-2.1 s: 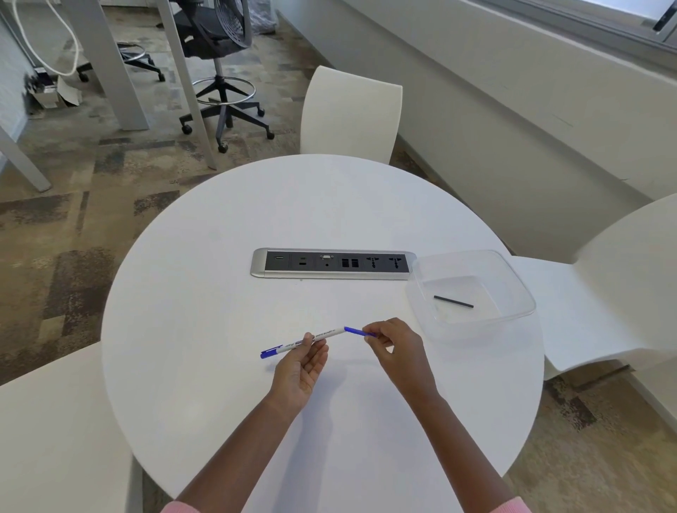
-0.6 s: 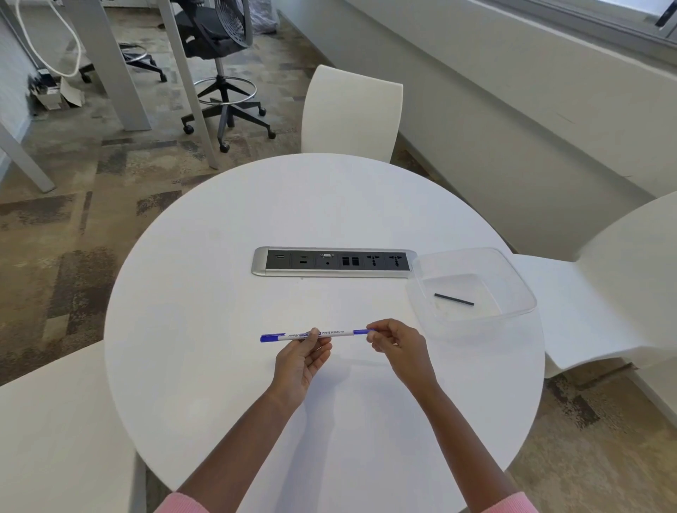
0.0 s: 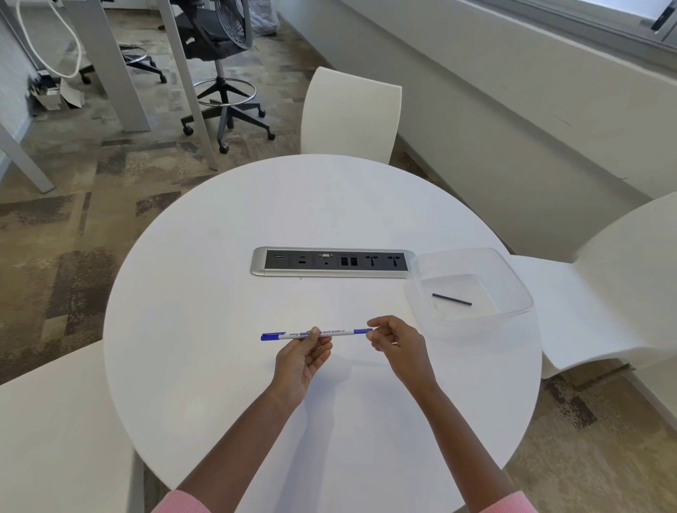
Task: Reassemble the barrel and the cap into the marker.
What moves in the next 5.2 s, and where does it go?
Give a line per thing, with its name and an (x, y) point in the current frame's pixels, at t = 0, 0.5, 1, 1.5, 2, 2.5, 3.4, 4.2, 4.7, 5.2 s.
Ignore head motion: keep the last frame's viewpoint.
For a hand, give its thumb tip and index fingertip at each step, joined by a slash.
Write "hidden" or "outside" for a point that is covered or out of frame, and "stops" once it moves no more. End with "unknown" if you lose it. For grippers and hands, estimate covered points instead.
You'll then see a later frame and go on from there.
left hand: (318, 330)/(324, 334) (319, 334)/(324, 336) (319, 334)/(325, 338) (319, 337)/(325, 341) (320, 336)/(326, 340) (321, 333)/(327, 338) (337, 333)/(343, 336) (336, 328)/(342, 330) (338, 326)/(344, 326) (336, 320)/(343, 322)
right hand: (370, 333)/(367, 327) (367, 334)/(363, 335) (363, 332)/(363, 334) (362, 334)/(362, 342) (365, 334)/(365, 336) (370, 337)/(367, 340) (362, 336)/(359, 346) (360, 330)/(361, 352) (361, 326)/(362, 346) (362, 326)/(361, 339)

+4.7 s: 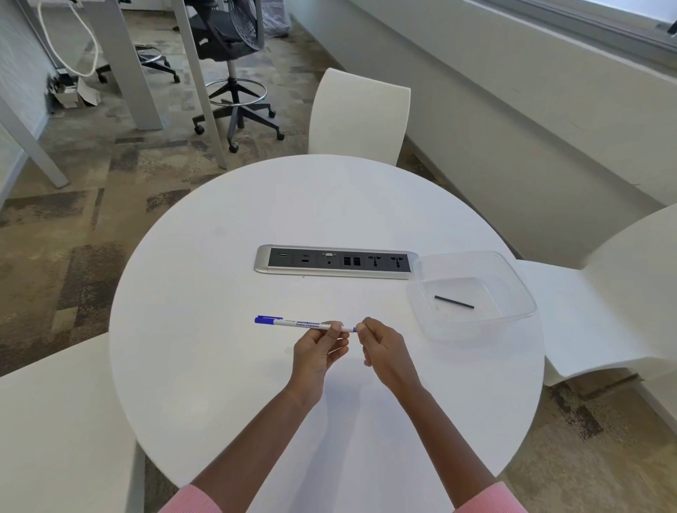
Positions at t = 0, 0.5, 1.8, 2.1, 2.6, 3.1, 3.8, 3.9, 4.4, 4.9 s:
white marker with blue cap: (304, 325) (304, 319) (314, 304) (315, 302) (311, 298) (311, 299) (307, 294) (307, 296) (309, 296) (308, 304)
small blue end cap: (355, 329) (356, 326) (368, 312) (367, 309) (366, 305) (365, 305) (362, 306) (362, 307) (363, 311) (363, 315)
left hand: (338, 324)/(343, 324) (336, 319)/(342, 320) (351, 303)/(355, 304) (353, 304)/(357, 304) (346, 298)/(351, 299) (348, 301)/(352, 302) (342, 297)/(346, 298) (344, 300)/(348, 300) (347, 302)/(351, 304) (344, 307)/(349, 308)
right hand: (360, 325)/(361, 345) (361, 325)/(360, 338) (372, 308)/(369, 318) (375, 305)/(376, 325) (374, 302)/(366, 316) (369, 303)/(374, 324) (362, 308)/(360, 315) (365, 308)/(361, 318) (364, 308)/(363, 328) (363, 315)/(361, 320)

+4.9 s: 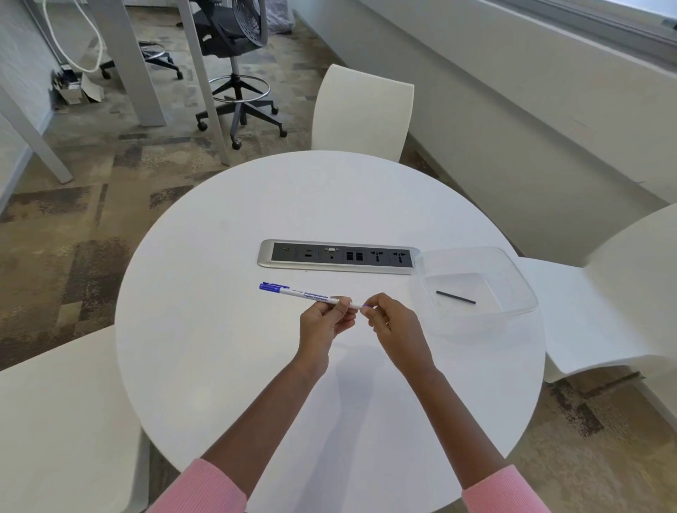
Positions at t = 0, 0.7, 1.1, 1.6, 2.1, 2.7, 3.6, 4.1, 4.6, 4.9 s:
white marker with blue cap: (311, 296) (313, 297) (313, 300) (314, 299) (316, 295) (319, 296) (316, 303) (315, 300) (324, 304) (332, 308)
small blue end cap: (365, 308) (366, 312) (368, 309) (368, 309) (368, 308) (368, 310) (368, 311) (368, 322) (369, 333) (370, 339)
left hand: (346, 300)/(352, 301) (346, 301)/(353, 304) (349, 299)/(354, 305) (349, 300)/(355, 306) (349, 299)/(357, 302) (351, 296)/(358, 304) (349, 302)/(357, 307) (350, 303)/(356, 305) (356, 310)/(364, 313) (356, 319)/(364, 326)
right hand: (365, 308)/(363, 312) (370, 305)/(359, 322) (368, 313)/(362, 312) (367, 311)/(363, 324) (370, 302)/(362, 319) (370, 306)/(368, 314) (368, 312)/(365, 313) (368, 309)/(367, 314) (368, 314)/(370, 333) (372, 307)/(366, 324)

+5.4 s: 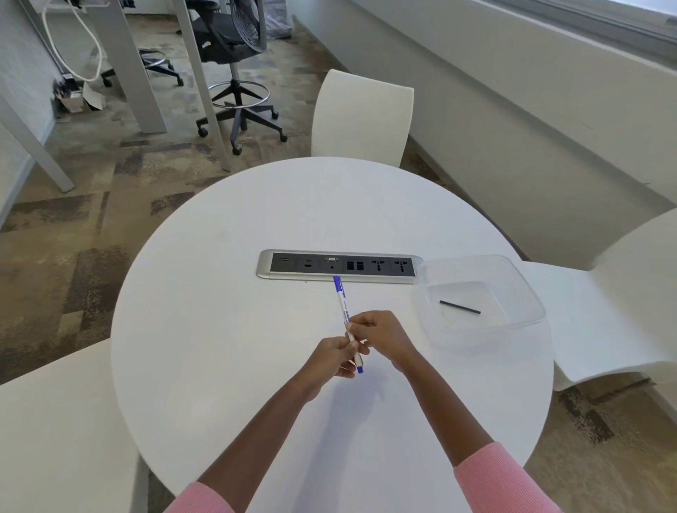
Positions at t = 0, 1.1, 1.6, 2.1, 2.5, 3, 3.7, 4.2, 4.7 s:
white marker with blue cap: (348, 323) (346, 314) (349, 314) (329, 322) (316, 319) (321, 322) (339, 330) (342, 335) (338, 337)
small blue end cap: (361, 369) (356, 355) (361, 357) hidden hidden hidden (363, 373) (345, 376) (339, 379)
left hand: (357, 340)/(368, 353) (360, 354)/(360, 340) (367, 364)/(361, 337) (328, 313)/(332, 316) (312, 312)/(316, 314) (318, 318)/(324, 320) (327, 319)/(325, 319) (312, 344)/(303, 314) (308, 345)/(304, 318)
right hand: (349, 327)/(346, 332) (343, 315)/(339, 321) (349, 313)/(342, 317) (345, 328)/(338, 331) (367, 323)/(361, 329) (373, 333)/(370, 345) (344, 339)/(345, 338) (344, 345)/(346, 348) (336, 346)/(344, 345)

